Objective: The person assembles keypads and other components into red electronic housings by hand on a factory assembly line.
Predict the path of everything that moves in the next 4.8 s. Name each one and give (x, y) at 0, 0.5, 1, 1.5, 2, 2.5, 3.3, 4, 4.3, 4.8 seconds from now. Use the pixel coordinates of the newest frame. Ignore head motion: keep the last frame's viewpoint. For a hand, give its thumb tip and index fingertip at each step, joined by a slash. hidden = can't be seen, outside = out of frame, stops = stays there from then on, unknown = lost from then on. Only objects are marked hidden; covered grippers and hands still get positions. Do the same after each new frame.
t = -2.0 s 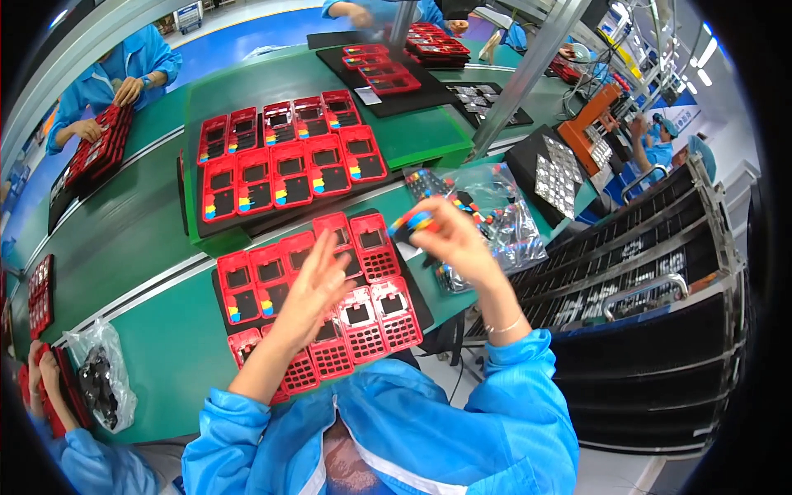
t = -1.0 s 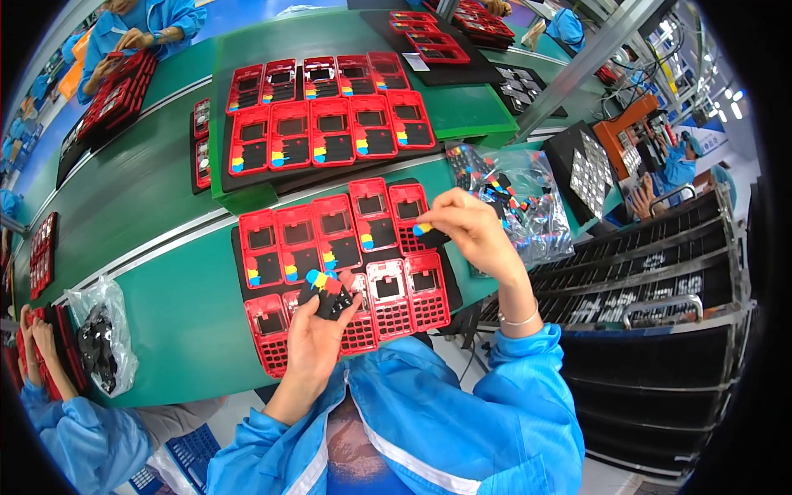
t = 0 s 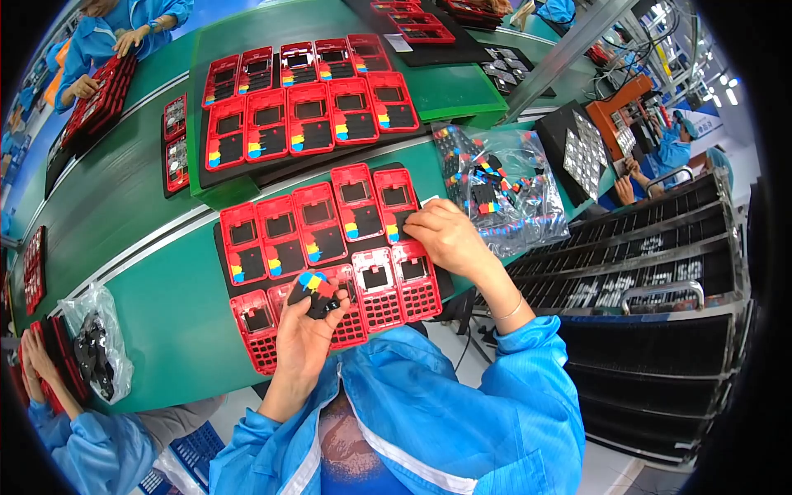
black keypad with colored keys: hidden hidden hidden (303, 293) (275, 333) (259, 361) (268, 348) (260, 349) stops
black keypad with colored keys: hidden hidden hidden hidden hidden hidden hidden (270, 366) (311, 325) (314, 346)
black keypad with colored keys: (316, 295) (316, 295) (315, 296) (305, 303) (234, 371) (265, 380) (273, 386) (262, 378) (261, 373) (261, 368)
left hand: (305, 299)/(312, 271) (305, 301)/(312, 275) (304, 301)/(312, 277) (298, 306)/(292, 271) (246, 371)/(225, 349) (282, 366)/(260, 354) (285, 370)/(270, 349) (254, 373)/(252, 348) (260, 377)/(245, 358) (263, 372)/(246, 345)
right hand: (421, 239)/(410, 227) (391, 245)/(374, 230) (382, 239)/(365, 225) (325, 294)/(313, 268) (292, 324)/(269, 323) (278, 350)/(252, 340) (306, 358)/(288, 344) (275, 373)/(266, 359) (306, 334)/(302, 327) (328, 363)/(311, 355)

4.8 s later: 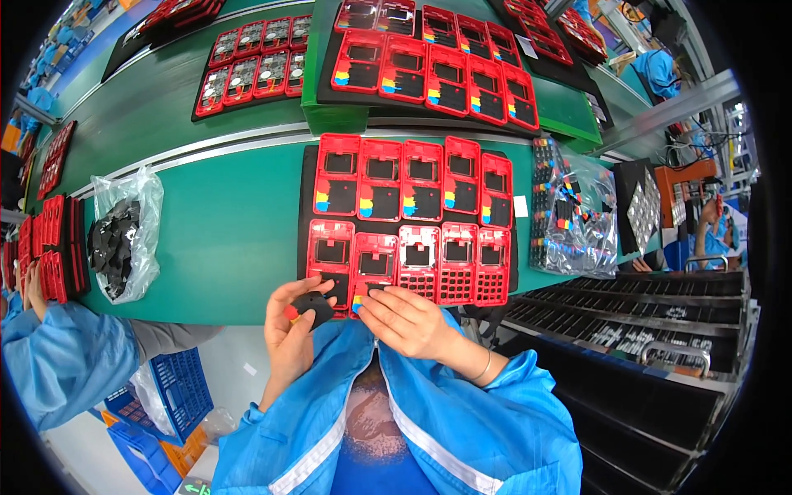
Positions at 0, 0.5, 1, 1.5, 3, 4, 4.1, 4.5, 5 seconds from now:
black keypad with colored keys: (311, 308) (319, 311) (323, 312) (407, 283) (413, 291) hidden hidden hidden hidden
black keypad with colored keys: hidden hidden hidden hidden hidden (574, 191) (576, 192) (483, 257) (449, 283)
left hand: (312, 312)/(303, 280) (319, 319)/(320, 290) (324, 322)/(325, 291) (376, 328)/(378, 294) (377, 313)/(385, 284) (405, 306)/(421, 279) stops
right hand: (380, 322)/(368, 309) (377, 331)/(364, 315) (379, 323)/(370, 310) (416, 285)/(417, 260) (434, 287)/(435, 271) (582, 202)/(586, 193) (579, 209)/(582, 200) (502, 260)/(495, 247) (472, 305)/(463, 291)

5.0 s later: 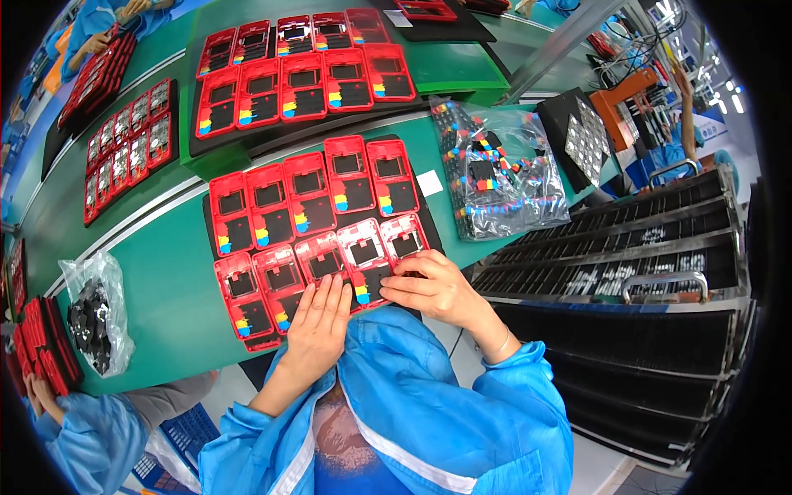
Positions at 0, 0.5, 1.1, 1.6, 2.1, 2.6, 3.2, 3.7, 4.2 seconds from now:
black keypad with colored keys: hidden hidden (462, 215) (421, 278) (418, 277) (421, 273) (423, 267) stops
left hand: (343, 317)/(347, 288) (376, 310)/(384, 278) (375, 312)/(386, 278) (377, 312)/(384, 278) (376, 311)/(385, 278) (367, 306)/(376, 277) (369, 306)/(379, 274) (393, 306)/(407, 273) (399, 305)/(411, 273)
right hand: (405, 300)/(387, 289) (471, 208)/(469, 196) (475, 216)/(477, 201) (432, 279)/(429, 264) (414, 297)/(414, 274) (406, 295)/(396, 271) (416, 298)/(415, 271) (418, 296)/(420, 274) (417, 292)/(421, 268)

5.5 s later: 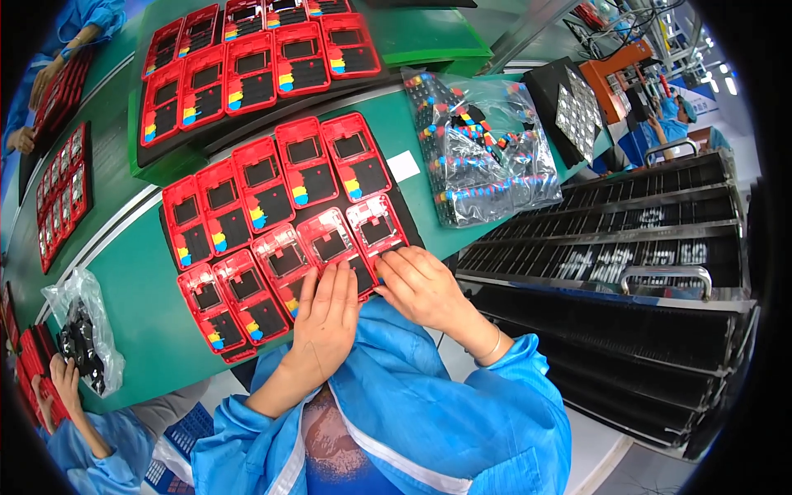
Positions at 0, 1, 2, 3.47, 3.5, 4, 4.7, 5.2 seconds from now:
left hand: (353, 308)/(350, 271) (361, 295)/(359, 264) (348, 304)/(347, 276) (298, 252)/(277, 204) (292, 262)/(270, 214) (291, 340)/(276, 306) (257, 349)/(241, 321) (263, 347)/(242, 319)
right hand: (380, 289)/(377, 261) (358, 188)/(364, 174) (372, 295)/(364, 276) (313, 232)/(303, 200) (315, 248)/(303, 216) (319, 323)/(302, 301) (296, 337)/(279, 321) (244, 252)/(238, 229)

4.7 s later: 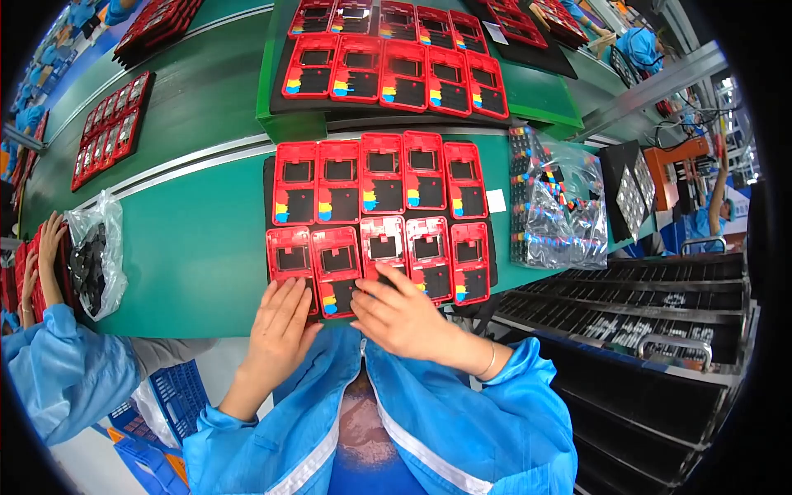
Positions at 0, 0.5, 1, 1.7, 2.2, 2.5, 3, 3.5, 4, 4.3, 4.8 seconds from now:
left hand: (313, 324)/(313, 293) (315, 325)/(309, 291) (289, 307)/(284, 273) (315, 232)/(309, 197) (315, 227)/(307, 202) (311, 231)/(306, 202) (301, 254)/(289, 215) (290, 322)/(288, 290) (308, 324)/(298, 292) (299, 319)/(293, 291) (277, 300)/(253, 265)
right hand: (361, 324)/(352, 304) (340, 230)/(341, 207) (308, 231)/(301, 206) (376, 255)/(366, 236) (360, 296)/(350, 278) (351, 300)/(338, 282) (343, 320)/(333, 298) (346, 335)/(332, 314) (353, 333)/(335, 313) (355, 336)/(339, 314) (449, 303)/(460, 279)

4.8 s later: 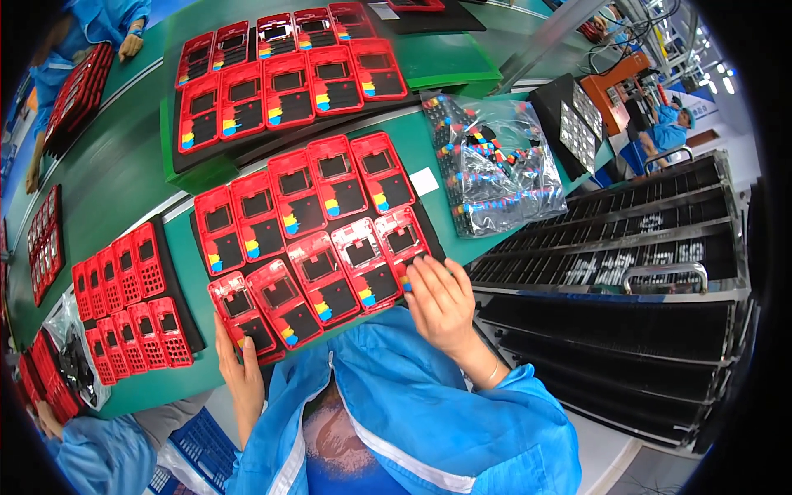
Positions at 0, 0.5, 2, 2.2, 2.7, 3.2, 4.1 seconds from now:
black tray of red phone housings: (311, 233) (313, 232) (311, 235) (312, 239) (330, 236) (289, 54) (283, 48)
black keypad with colored keys: (391, 192) (393, 191) (393, 191) (396, 192) (458, 185) (396, 23) (372, 81)
black keypad with colored keys: (254, 337) (256, 336) (256, 337) (256, 344) (231, 370) (180, 159) (181, 126)
black keypad with colored keys: (296, 325) (298, 324) (300, 325) (299, 332) (294, 363) (237, 151) (227, 113)
black keypad with colored keys: (334, 301) (335, 301) (335, 299) (336, 306) (353, 334) (297, 126) (274, 89)
black keypad with colored keys: (377, 286) (377, 286) (377, 286) (379, 291) (418, 322) (359, 118) (326, 81)
black keypad with colored keys: (415, 275) (417, 271) (417, 273) (419, 281) (478, 317) (417, 112) hidden
left hand: (246, 339)/(215, 313) (245, 338)/(215, 312) (234, 323)/(207, 298) (239, 329)/(204, 299) (216, 345)/(170, 292) (162, 135)/(141, 104) (171, 246)/(158, 218)
right hand: (405, 297)/(407, 272) (432, 261)/(436, 236) (415, 226)/(428, 201) (417, 230)/(435, 200) (477, 255)/(500, 195) (408, 64)/(438, 30) (512, 153)/(507, 142)

